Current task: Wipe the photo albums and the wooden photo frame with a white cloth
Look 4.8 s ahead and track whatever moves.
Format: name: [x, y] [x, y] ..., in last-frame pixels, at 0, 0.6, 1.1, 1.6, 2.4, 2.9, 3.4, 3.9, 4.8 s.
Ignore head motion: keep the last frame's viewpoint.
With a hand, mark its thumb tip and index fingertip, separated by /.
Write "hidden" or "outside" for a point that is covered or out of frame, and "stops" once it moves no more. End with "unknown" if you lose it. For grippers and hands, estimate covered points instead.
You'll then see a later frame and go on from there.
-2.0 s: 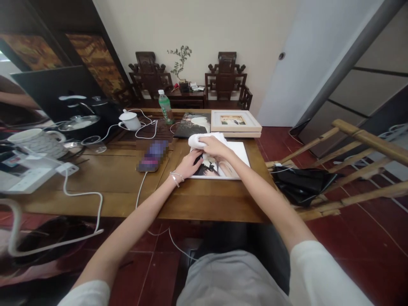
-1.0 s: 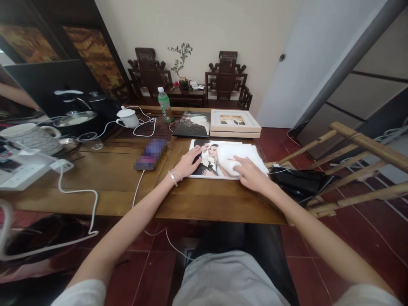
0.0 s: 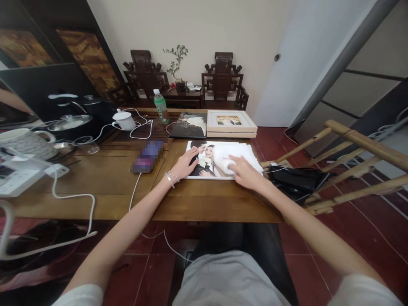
white cloth: [237, 157] [235, 155] [230, 157] [225, 153] [219, 144] [222, 171] [215, 143] [223, 171] [221, 170]
left hand: [200, 159]/[201, 151] [199, 159]/[202, 151] [198, 159]/[201, 150] [199, 160]/[201, 150] [199, 160]/[201, 151] [197, 159]/[201, 150] [196, 158]/[200, 150] [196, 159]/[200, 150] [195, 151]/[199, 148]
right hand: [239, 174]/[227, 172] [239, 169]/[227, 168] [230, 172]/[218, 169] [221, 169]/[210, 166] [216, 155]/[206, 153] [221, 190]/[206, 185] [212, 154]/[202, 152] [226, 189]/[209, 188] [227, 188]/[211, 191]

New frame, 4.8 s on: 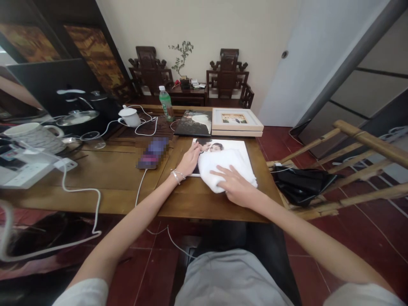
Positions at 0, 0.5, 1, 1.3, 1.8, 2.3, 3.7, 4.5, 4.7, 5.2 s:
white cloth: [226, 168] [219, 140] [212, 139] [238, 141] [244, 172] [241, 142] [239, 151] [231, 141] [232, 152] [228, 157]
right hand: [231, 187]/[215, 189] [213, 147]/[207, 146] [211, 147]/[203, 147] [238, 150]/[228, 150] [251, 192]/[236, 194] [244, 152]/[234, 150] [241, 164]/[230, 163] [228, 152]/[222, 153] [230, 166]/[221, 165] [228, 173]/[217, 171]

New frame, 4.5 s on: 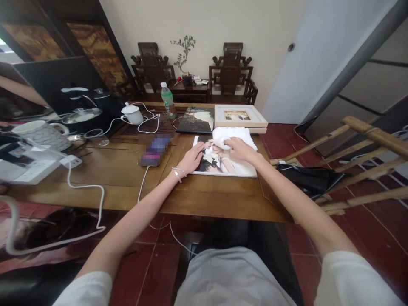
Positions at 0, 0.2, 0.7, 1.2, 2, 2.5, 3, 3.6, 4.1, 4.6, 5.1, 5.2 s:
white cloth: [234, 139] [235, 149] [231, 155] [226, 142] [222, 139] [232, 169] [226, 143] [235, 151] [210, 137] [245, 140] [247, 166] [246, 157]
right hand: [230, 149]/[225, 151] [233, 164]/[223, 163] [230, 170]/[219, 169] [224, 154]/[217, 153] [218, 149]/[209, 148] [233, 186]/[217, 185] [221, 157]/[211, 154] [234, 164]/[225, 164] [208, 144]/[200, 144] [245, 150]/[235, 149] [251, 185]/[237, 186] [249, 174]/[237, 173]

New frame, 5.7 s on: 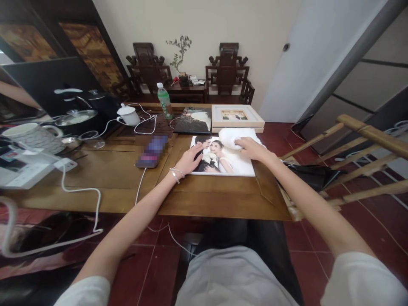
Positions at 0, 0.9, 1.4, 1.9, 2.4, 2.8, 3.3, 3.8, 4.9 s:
white cloth: [240, 139] [235, 141] [236, 150] [233, 162] [224, 140] [228, 168] [221, 140] [227, 162] [226, 168]
right hand: [244, 149]/[234, 149] [237, 152]/[228, 153] [235, 164]/[226, 164] [233, 177]/[220, 175] [222, 153]/[209, 150] [228, 187]/[211, 185] [217, 151]/[206, 149] [228, 180]/[211, 178] [231, 186]/[214, 190]

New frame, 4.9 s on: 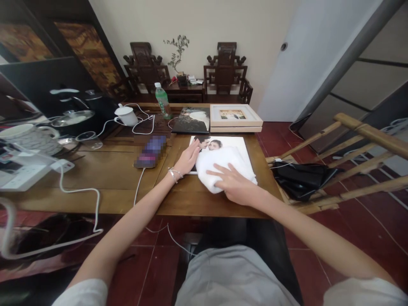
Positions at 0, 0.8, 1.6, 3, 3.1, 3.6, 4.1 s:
white cloth: [225, 167] [206, 136] [247, 173] [230, 144] [228, 139] [229, 166] [220, 139]
left hand: [199, 147]/[201, 142] [200, 152]/[204, 151] [201, 154]/[203, 146] unknown
right hand: [230, 186]/[214, 189] [204, 146]/[196, 145] [254, 194]/[239, 197] [227, 156]/[219, 156] [223, 151]/[216, 150] [229, 184]/[213, 181] [217, 150]/[209, 149]

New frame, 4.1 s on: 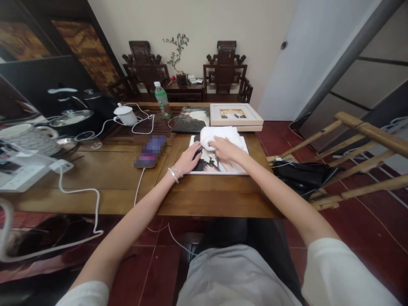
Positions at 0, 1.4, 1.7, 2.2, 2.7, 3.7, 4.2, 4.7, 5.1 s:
white cloth: [221, 139] [218, 165] [234, 150] [214, 136] [236, 163] [244, 111] [261, 150] [272, 132] [247, 155]
white wedding photo panel with wooden stand: [219, 155] [221, 154] [220, 154] [218, 155] [217, 154] [222, 126] [228, 143] [218, 155] [215, 158]
left hand: [201, 154]/[203, 146] [196, 144]/[198, 135] [204, 153]/[205, 145] [202, 154]/[206, 147] [199, 147]/[200, 138] [194, 140]/[192, 140] [198, 145]/[202, 147] [190, 144]/[195, 145] [191, 145]/[195, 147]
right hand: [217, 150]/[209, 149] [223, 179]/[208, 185] [233, 164]/[222, 164] [214, 147]/[206, 147] [242, 180]/[225, 181] [232, 138]/[233, 136] [259, 136]/[268, 132] [267, 153]/[266, 148] [245, 174]/[235, 174]

